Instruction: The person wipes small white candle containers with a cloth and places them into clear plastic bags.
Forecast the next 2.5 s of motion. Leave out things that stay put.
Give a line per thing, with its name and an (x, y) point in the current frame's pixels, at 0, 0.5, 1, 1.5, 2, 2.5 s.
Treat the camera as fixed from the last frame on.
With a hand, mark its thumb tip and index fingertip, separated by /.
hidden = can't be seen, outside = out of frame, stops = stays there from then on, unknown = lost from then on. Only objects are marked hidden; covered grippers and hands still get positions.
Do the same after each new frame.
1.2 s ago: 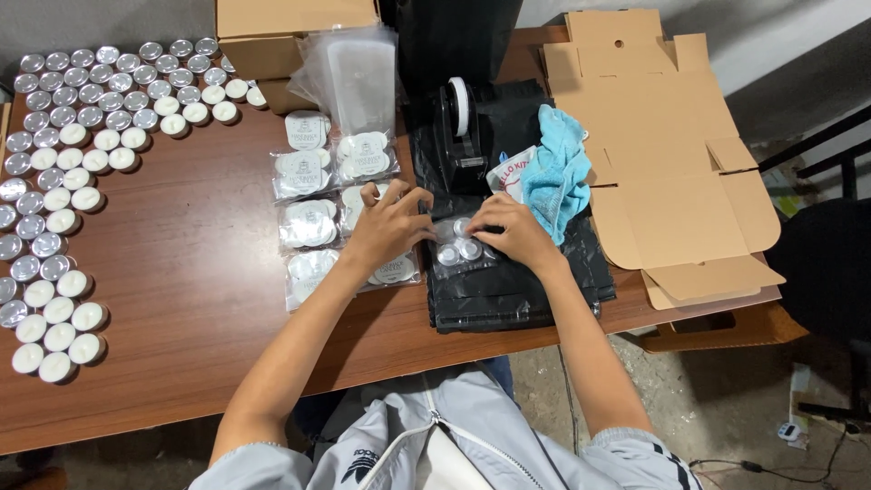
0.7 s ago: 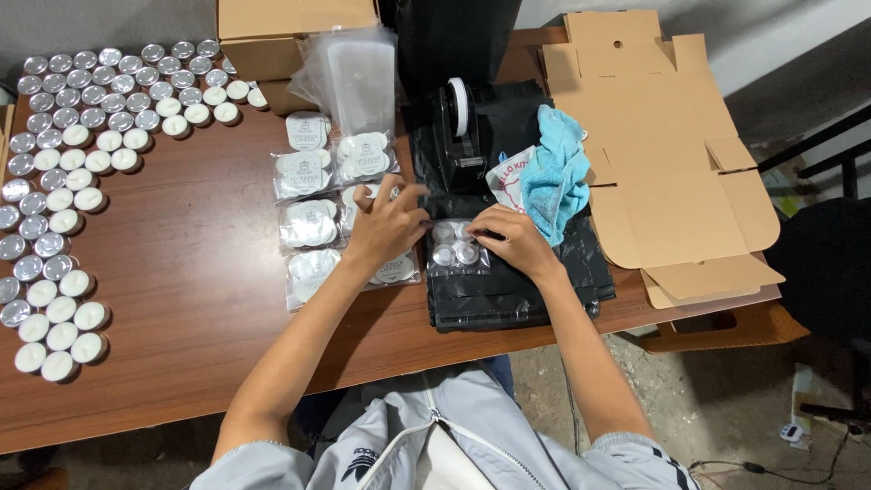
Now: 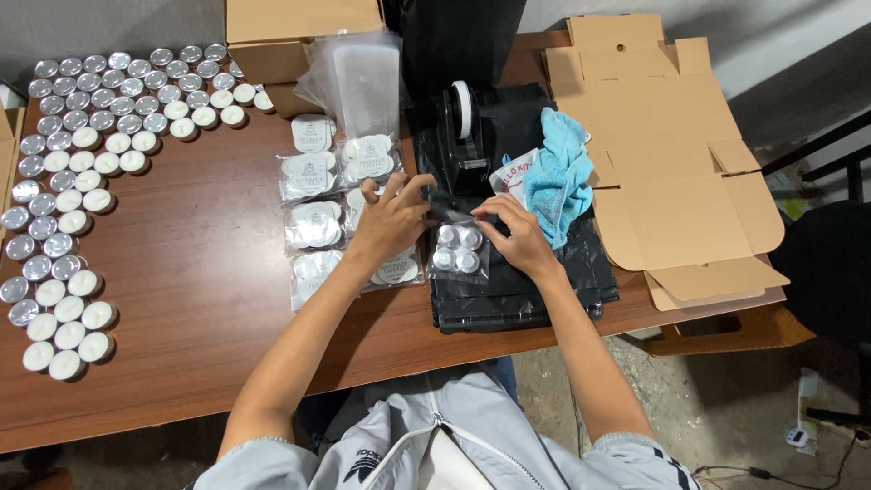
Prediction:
left hand: (428, 215)/(421, 215) (431, 225)/(434, 213) (430, 239)/(430, 238) (429, 254)/(426, 248) (442, 272)/(436, 251) (442, 276)/(443, 252)
right hand: (476, 221)/(472, 212) (476, 229)/(473, 214) (470, 250)/(463, 243) (456, 272)/(459, 250) (460, 272)/(463, 255) (469, 248)/(471, 230)

